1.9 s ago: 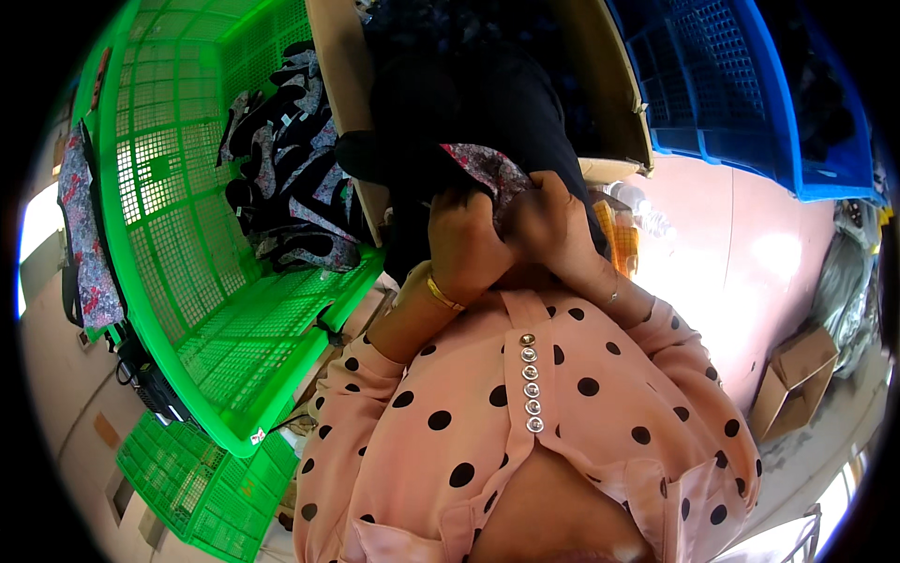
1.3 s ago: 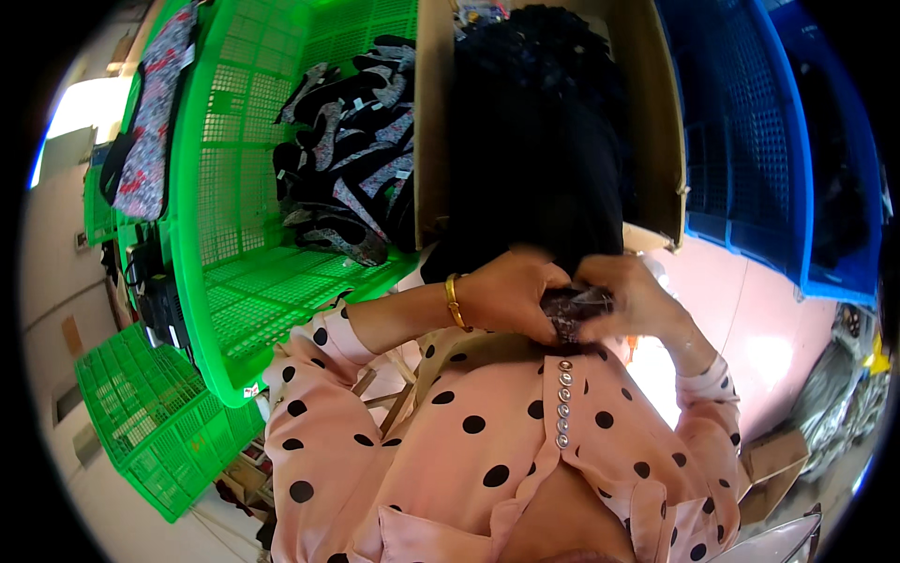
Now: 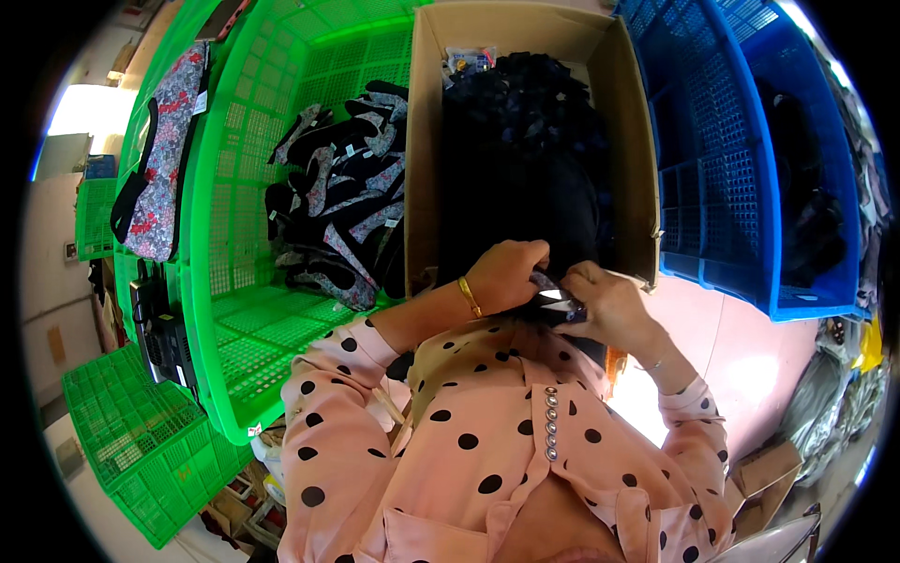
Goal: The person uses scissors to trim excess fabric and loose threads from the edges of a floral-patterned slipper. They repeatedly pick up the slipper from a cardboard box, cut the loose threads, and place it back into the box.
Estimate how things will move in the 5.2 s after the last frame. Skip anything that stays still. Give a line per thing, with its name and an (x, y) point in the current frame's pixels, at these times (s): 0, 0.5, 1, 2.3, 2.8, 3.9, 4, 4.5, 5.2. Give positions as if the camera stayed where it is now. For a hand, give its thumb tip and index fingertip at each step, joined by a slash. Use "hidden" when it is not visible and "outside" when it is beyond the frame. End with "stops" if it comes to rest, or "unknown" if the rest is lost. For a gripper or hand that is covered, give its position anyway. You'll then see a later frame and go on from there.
small metal thread scissors: (558, 300) (582, 254) (594, 246) (570, 180) (572, 187) (597, 247) (600, 259) (595, 288) (610, 268)
floral slipper upper with black lining: (543, 293) (555, 260) (559, 257) hidden hidden hidden hidden hidden hidden
floral slipper upper with black lining: hidden hidden hidden hidden (382, 136) (551, 252) (541, 284) (515, 276) (521, 268)
left hand: (539, 279)/(540, 266) (526, 253)/(543, 236) (538, 222)/(547, 206) (222, 535)/(194, 544) (375, 142)/(372, 129) (551, 269)/(552, 256) (564, 274)/(570, 265) (588, 253)/(562, 229) (604, 251)/(579, 228)
right hand: (562, 327)/(570, 290) (567, 263)/(583, 254) (584, 249)/(600, 249) (579, 172)/(558, 197) (585, 179)/(562, 202) (570, 244)/(573, 236) (583, 257)/(580, 253) (593, 290)/(600, 293) (580, 283)/(596, 291)

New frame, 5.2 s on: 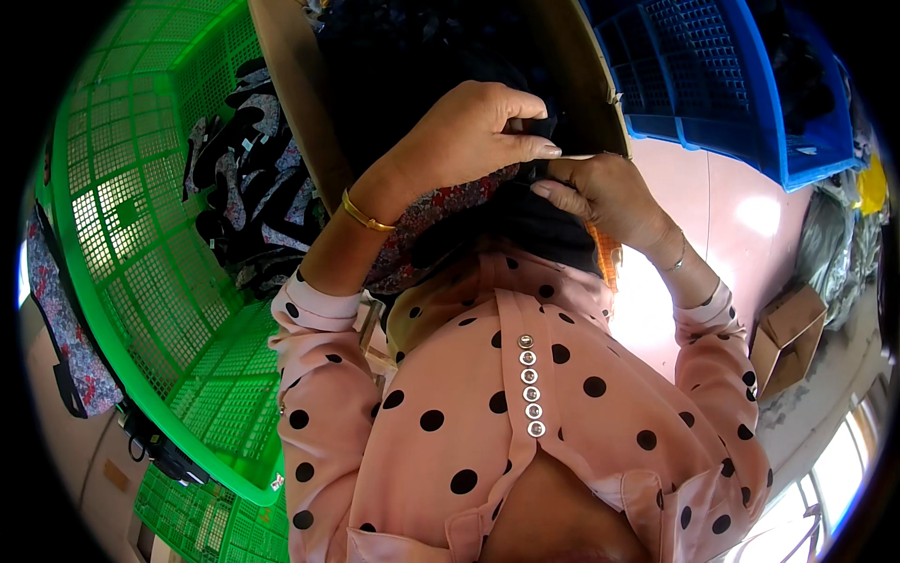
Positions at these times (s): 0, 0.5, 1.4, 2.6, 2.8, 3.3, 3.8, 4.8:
small metal thread scissors: (565, 162) (550, 148) (537, 184) (549, 180) (549, 183) (566, 210) (545, 246) (490, 191)
floral slipper upper with black lining: (447, 208) (446, 206) (495, 240) (509, 254) (508, 255) (575, 314) (503, 314) (437, 221)
left hand: (548, 147)/(504, 130) (504, 209)/(498, 188) (510, 206)/(507, 190) (521, 211)/(534, 188) (519, 214)/(533, 194) (540, 298)/(556, 282) (483, 324)/(493, 269) (436, 194)/(427, 185)
right hand: (532, 194)/(558, 193) (560, 147)/(546, 174) (526, 207)/(559, 173) (539, 207)/(574, 178) (539, 205)/(577, 182) (576, 243)/(535, 224) (514, 297)/(522, 270) (493, 208)/(505, 190)

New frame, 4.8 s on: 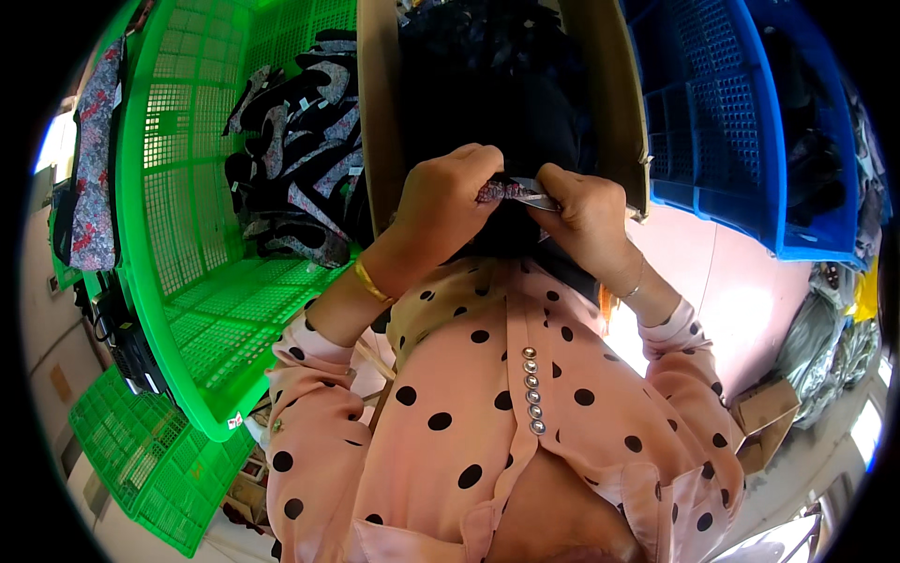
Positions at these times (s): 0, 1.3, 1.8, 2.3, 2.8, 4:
small metal thread scissors: (534, 196) (580, 189) (564, 177) (557, 163) (586, 134) (589, 256)
floral slipper upper with black lining: (495, 197) (547, 198) (547, 198) (547, 198) (547, 198) (536, 255)
left hand: (490, 183)/(488, 171) (494, 163)/(502, 142) (528, 156)/(523, 148) (520, 136)/(517, 135) (438, 107)/(458, 106) (536, 247)/(538, 225)
right hand: (532, 211)/(548, 198) (576, 193)/(580, 192) (555, 189)/(582, 190) (555, 169)/(568, 178) (558, 148)/(566, 150) (556, 274)/(553, 243)

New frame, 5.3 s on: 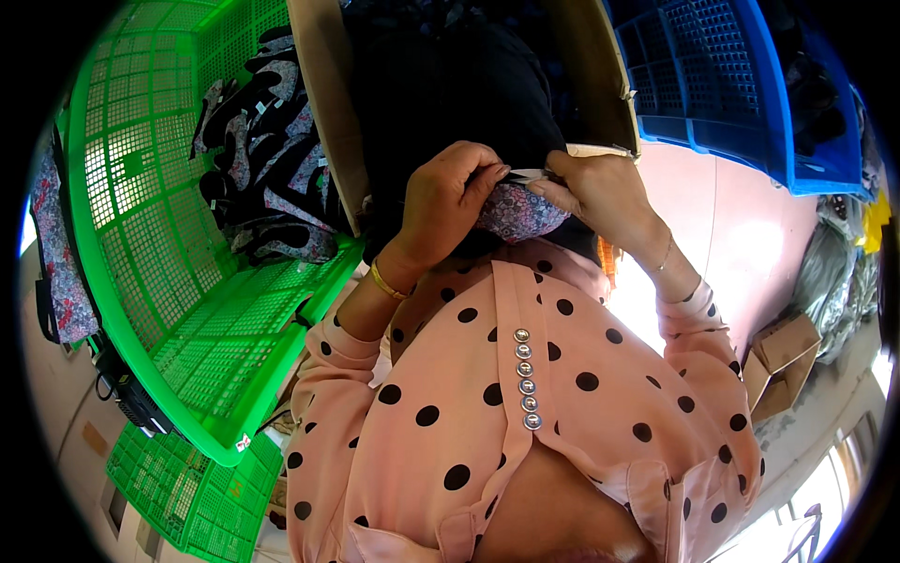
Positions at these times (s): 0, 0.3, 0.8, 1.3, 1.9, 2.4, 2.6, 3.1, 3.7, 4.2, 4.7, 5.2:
small metal thread scissors: (529, 177) (547, 158) (567, 171) (557, 137) (555, 129) (561, 117) (626, 60) (553, 163) (549, 230) (555, 232) (507, 91) (502, 122)
floral slipper upper with black lining: (515, 211) (500, 199) (505, 199) (497, 190) (442, 137) (460, 145) (439, 138) (451, 131) (526, 255) (524, 254) (489, 112) (471, 126)
left hand: (498, 166)/(493, 164) (462, 147)/(457, 121) (472, 184)/(472, 173) (479, 193)/(488, 198) (401, 129)/(429, 103) (412, 145)/(431, 135) (399, 144)/(414, 134) (522, 196)/(471, 149) (530, 306)/(535, 268) (526, 276)/(517, 247) (472, 118)/(467, 102) (449, 122)/(447, 98)
right hand: (531, 190)/(562, 180) (540, 172)/(560, 170) (543, 188)/(550, 186) (542, 145)/(539, 160) (520, 121)/(523, 125) (532, 106)/(536, 103) (598, 57)/(589, 55) (512, 178)/(523, 175) (542, 279)/(533, 226) (540, 271)/(525, 245) (490, 116)/(500, 113) (506, 161)/(496, 114)

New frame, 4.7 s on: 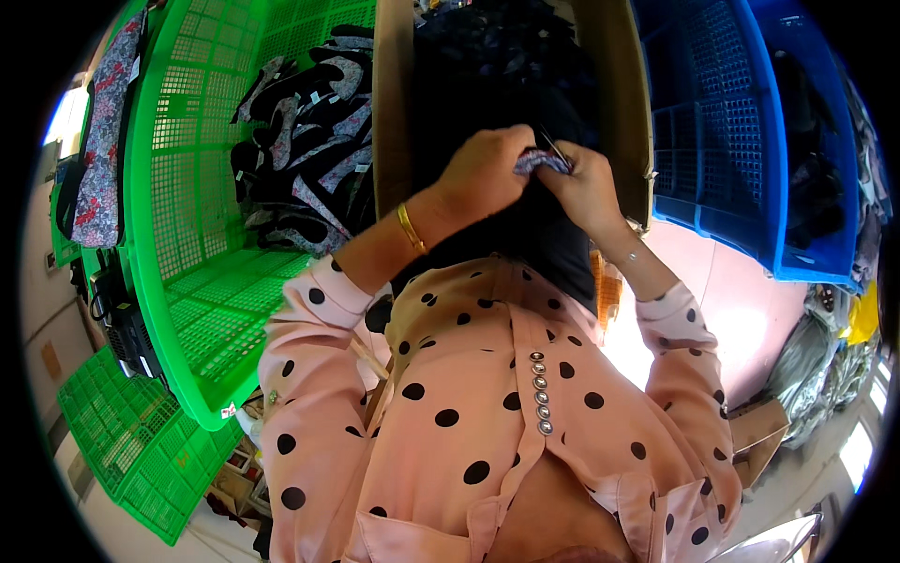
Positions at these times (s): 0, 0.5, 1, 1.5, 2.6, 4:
small metal thread scissors: (557, 152) (547, 178) (557, 134) (668, 146) (533, 168) (604, 236)
floral slipper upper with black lining: (537, 166) (520, 175) (520, 144) (611, 150) hidden hidden
floral slipper upper with black lining: hidden hidden hidden hidden (454, 188) (536, 260)
left hand: (523, 168)/(524, 153) (503, 166)/(509, 145) (503, 148)/(513, 122) (404, 119)/(399, 116) (496, 225)/(487, 227) (535, 239)/(536, 228)
right hand: (537, 170)/(546, 169) (542, 212)/(544, 170) (538, 148)/(559, 139) (653, 134)/(651, 145) (507, 188)/(512, 178) (570, 264)/(565, 239)

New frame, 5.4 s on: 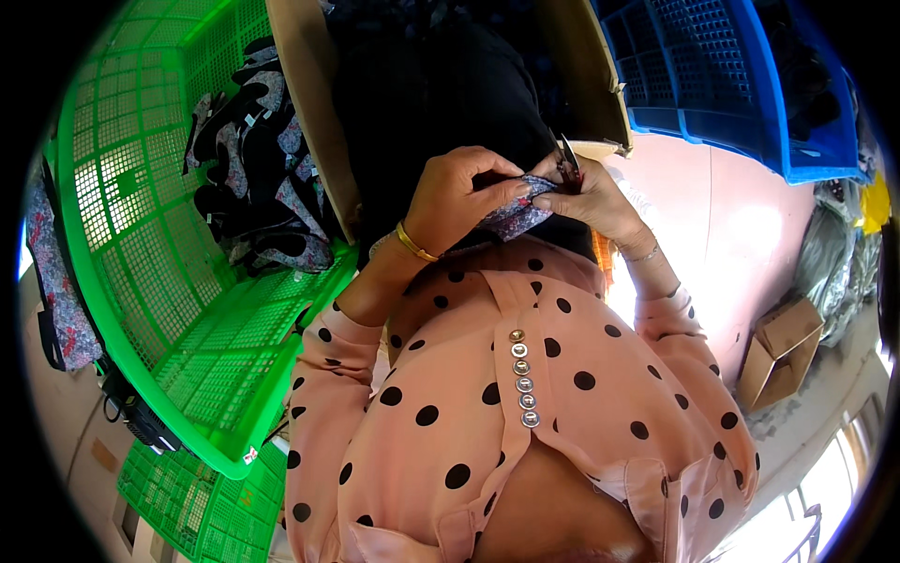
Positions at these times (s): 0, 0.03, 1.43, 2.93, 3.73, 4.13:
small metal thread scissors: (568, 163) (568, 163) (575, 145) (559, 193) (534, 171) (538, 163)
floral slipper upper with black lining: (512, 214) (512, 214) (491, 196) (434, 209) (438, 197) (442, 196)
left hand: (518, 178)/(513, 165) (518, 177)/(511, 169) (508, 196)/(503, 125) (515, 152)/(518, 140) (517, 121)/(507, 120) (510, 149)/(513, 138)
right hand: (536, 205)/(532, 182) (535, 205)/(532, 182) (552, 148)/(539, 160) (559, 203)/(561, 203) (531, 179)/(541, 182) (538, 174)/(542, 176)

